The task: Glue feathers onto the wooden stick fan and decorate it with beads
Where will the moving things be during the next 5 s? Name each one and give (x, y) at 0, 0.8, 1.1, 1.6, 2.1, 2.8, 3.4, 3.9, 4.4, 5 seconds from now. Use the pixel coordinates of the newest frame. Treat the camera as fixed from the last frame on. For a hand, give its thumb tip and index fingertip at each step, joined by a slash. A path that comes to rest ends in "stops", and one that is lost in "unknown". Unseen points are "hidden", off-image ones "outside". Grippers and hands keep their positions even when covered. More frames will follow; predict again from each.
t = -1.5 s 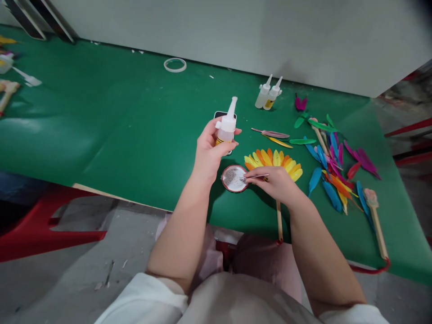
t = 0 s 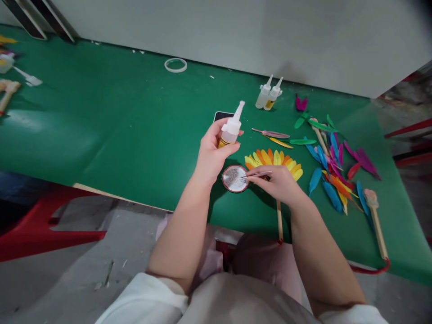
glue bottle with yellow label: (230, 131) (231, 131) (231, 130) (230, 131) (230, 130) (231, 130) (232, 130) (231, 130) (235, 152) (235, 153)
pink tweezers: (259, 174) (265, 169) (263, 172) (263, 172) (254, 181) (252, 181) (251, 179) (255, 176) (272, 163) (274, 162)
left hand: (239, 146)/(235, 122) (240, 146)/(236, 123) (239, 146)/(236, 123) (240, 146)/(236, 122) (240, 146)/(236, 122) (239, 145)/(235, 123) (239, 146)/(236, 123) (240, 146)/(237, 122) (248, 170)/(244, 160) (245, 169)/(241, 159)
right hand: (249, 179)/(245, 178) (254, 171)/(251, 171) (252, 174)/(248, 174) (250, 177)/(246, 175) (244, 185)/(238, 184) (243, 185)/(237, 185) (241, 184)/(236, 183) (245, 181)/(241, 178) (262, 166)/(260, 163) (264, 163)/(261, 161)

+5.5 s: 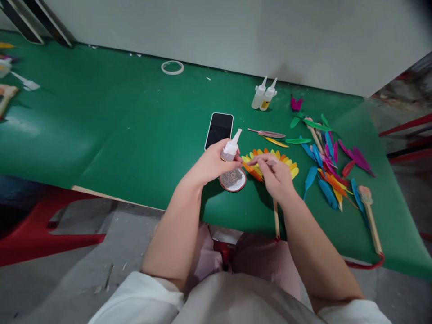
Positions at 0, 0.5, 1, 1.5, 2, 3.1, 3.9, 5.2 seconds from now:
glue bottle with yellow label: (230, 149) (233, 148) (234, 149) (236, 151) (231, 152) (206, 130) (197, 126) (188, 124)
pink tweezers: (262, 162) (257, 177) (253, 176) (249, 176) (249, 177) (273, 171) (257, 175) (264, 173)
left hand: (243, 165)/(239, 156) (250, 161)/(241, 153) (248, 160)/(242, 154) (246, 163)/(243, 155) (238, 164)/(238, 158) (218, 139)/(216, 132) (211, 131)/(207, 119) (203, 129)/(198, 125)
right hand: (259, 161)/(249, 163) (249, 164)/(243, 159) (249, 164)/(244, 163) (249, 164)/(246, 164) (245, 168)/(241, 167) (277, 154)/(253, 173) (240, 176)/(241, 173) (259, 157)/(259, 173)

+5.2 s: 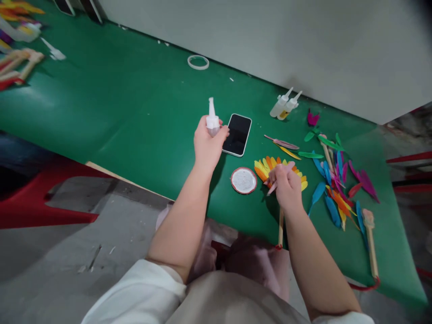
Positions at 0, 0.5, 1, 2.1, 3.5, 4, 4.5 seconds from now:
glue bottle with yellow label: (213, 121) (216, 127) (184, 117) (185, 117) (228, 126) (230, 125) (232, 125)
pink tweezers: (278, 181) (256, 168) hidden hidden (276, 181) (270, 176) (261, 175)
smartphone in white case: (237, 135) (237, 135) (254, 115) (233, 129) (242, 118) stops
left hand: (226, 129)/(222, 124) (226, 134)/(223, 130) (202, 112)/(198, 111) (198, 107)/(197, 110) (244, 122)/(243, 123) (247, 125)/(244, 125) (249, 125)/(246, 125)
right hand: (277, 164)/(273, 180) (247, 144)/(245, 139) (263, 127)/(262, 129) (236, 137)/(241, 135) (262, 183)/(261, 176) (258, 177)/(257, 173) (251, 175)/(249, 171)

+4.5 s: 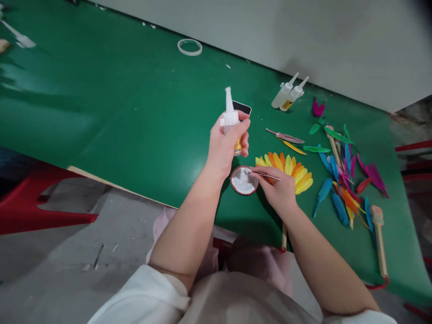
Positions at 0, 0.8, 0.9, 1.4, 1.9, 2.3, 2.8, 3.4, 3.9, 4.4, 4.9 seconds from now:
glue bottle with yellow label: (231, 120) (232, 119) (232, 120) (232, 119) (232, 119) (232, 119) (232, 119) (232, 120) (250, 135) (273, 145) (277, 151)
pink tweezers: (265, 175) (262, 176) (262, 175) (262, 175) (260, 175) (260, 175) (260, 175) (260, 174) (301, 163) (354, 160) (368, 164)
left hand: (251, 119)/(247, 119) (250, 119)/(247, 119) (251, 118)/(248, 119) (251, 118)/(248, 118) (251, 118)/(249, 118) (251, 119)/(249, 117) (251, 119)/(249, 118) (251, 119)/(248, 119) (252, 122)/(255, 120) (275, 152)/(270, 136) (279, 166)/(269, 138)
right hand: (253, 174)/(250, 170) (251, 176)/(247, 172) (251, 176)/(246, 172) (250, 175)/(246, 171) (249, 175)/(246, 171) (249, 175)/(246, 171) (250, 175)/(246, 171) (249, 175)/(246, 171) (297, 162)/(293, 159) (352, 156)/(342, 153) (364, 161)/(354, 157)

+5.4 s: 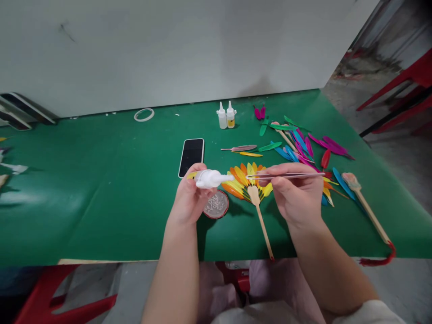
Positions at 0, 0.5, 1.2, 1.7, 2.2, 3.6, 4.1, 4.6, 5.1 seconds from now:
pink tweezers: (286, 176) (285, 181) (280, 183) (280, 183) (277, 180) (276, 177) stops
right hand: (270, 179)/(274, 172) (267, 186)/(269, 178) (263, 187)/(264, 180) (259, 186)/(264, 179) stops

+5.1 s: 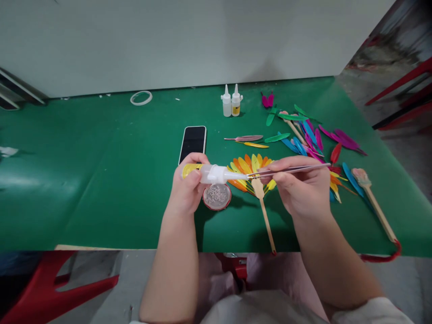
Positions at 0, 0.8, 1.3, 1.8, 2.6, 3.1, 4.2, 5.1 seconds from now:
glue bottle with yellow label: (213, 174) (211, 173) (210, 173) (208, 172) (210, 171) (209, 168) (213, 169) (158, 147)
pink tweezers: (291, 169) (292, 169) (290, 171) (289, 171) (289, 172) (287, 171) (292, 165) (298, 149)
left hand: (195, 171)/(207, 167) (192, 169)/(207, 166) (193, 169)/(206, 165) (188, 168)/(205, 165) (191, 167)/(206, 164) (193, 166)/(203, 161) (198, 169)/(205, 162) (171, 157)/(173, 139)
right hand: (271, 175)/(275, 168) (273, 174)/(278, 167) (271, 177)/(275, 170) (270, 176)/(274, 169) (269, 177)/(272, 170) (268, 176)/(272, 169) (273, 168)/(275, 162) (279, 148)/(277, 145)

